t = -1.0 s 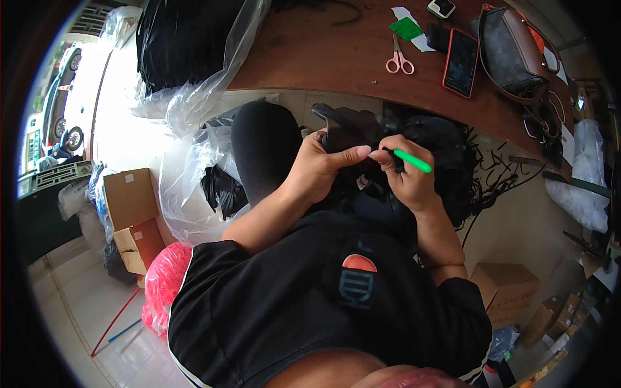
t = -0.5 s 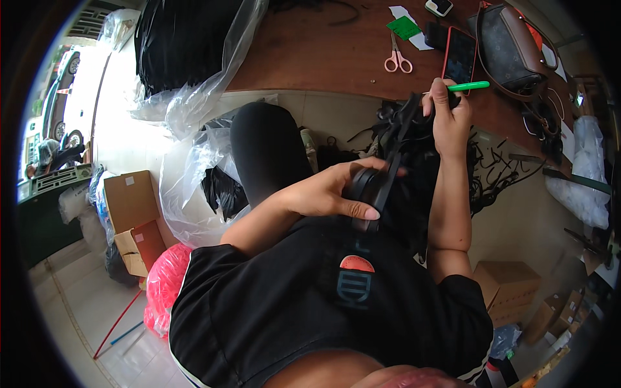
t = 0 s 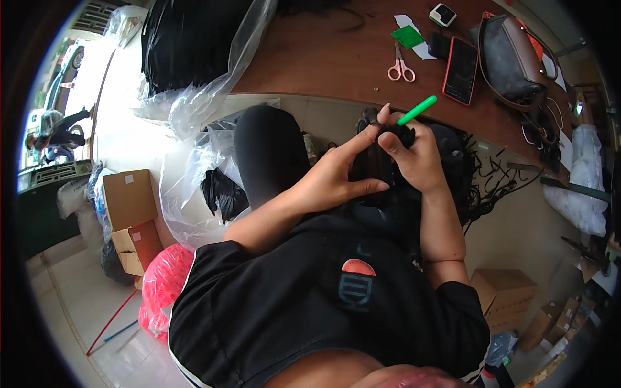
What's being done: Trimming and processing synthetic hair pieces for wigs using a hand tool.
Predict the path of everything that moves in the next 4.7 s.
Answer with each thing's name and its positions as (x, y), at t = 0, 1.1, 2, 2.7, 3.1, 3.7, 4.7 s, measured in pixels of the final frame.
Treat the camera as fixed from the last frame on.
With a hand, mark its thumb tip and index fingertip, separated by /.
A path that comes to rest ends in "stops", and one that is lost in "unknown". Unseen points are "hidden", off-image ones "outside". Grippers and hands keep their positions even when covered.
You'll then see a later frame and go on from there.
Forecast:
green-handled hand tool: (416, 111) (411, 126) (438, 114) (416, 125) (425, 127) (436, 128) (423, 116)
bunch of black strips: (390, 141) (383, 157) (382, 143) (377, 145) (382, 140) (388, 135) (384, 138)
left hand: (384, 189)/(381, 122) (385, 184)/(385, 114) (378, 158)/(374, 107) (375, 168)/(363, 92) (375, 160)/(370, 102) (384, 150)/(369, 94) (380, 158)/(362, 150)
right hand: (385, 133)/(386, 135) (384, 148)/(381, 142) (407, 117)/(398, 135) (375, 134)/(382, 139) (379, 131)/(385, 139) (393, 119)/(394, 128) (380, 130)/(382, 135)

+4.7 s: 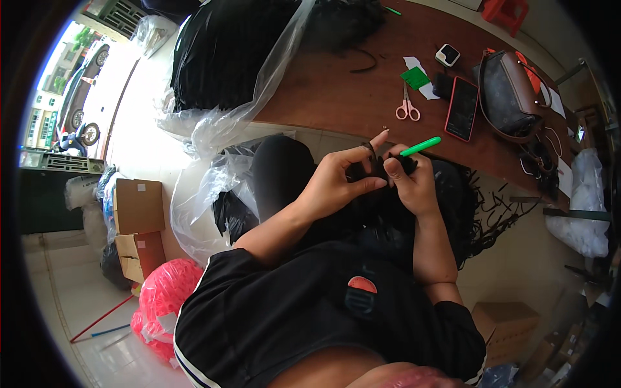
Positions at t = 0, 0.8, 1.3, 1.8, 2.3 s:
green-handled hand tool: (419, 147) (504, 199) (434, 163) (417, 168) (414, 132)
bunch of black strips: (384, 168) (411, 172) (378, 185) (378, 181) (389, 177)
left hand: (381, 186)/(365, 178) (366, 159)/(350, 120) (365, 173)/(368, 165) (367, 180)/(369, 173) (382, 193)/(372, 130)
right hand: (381, 160)/(383, 165) (493, 170)/(476, 165) (397, 164)/(391, 171) (383, 163)/(392, 162) (394, 148)/(391, 163)

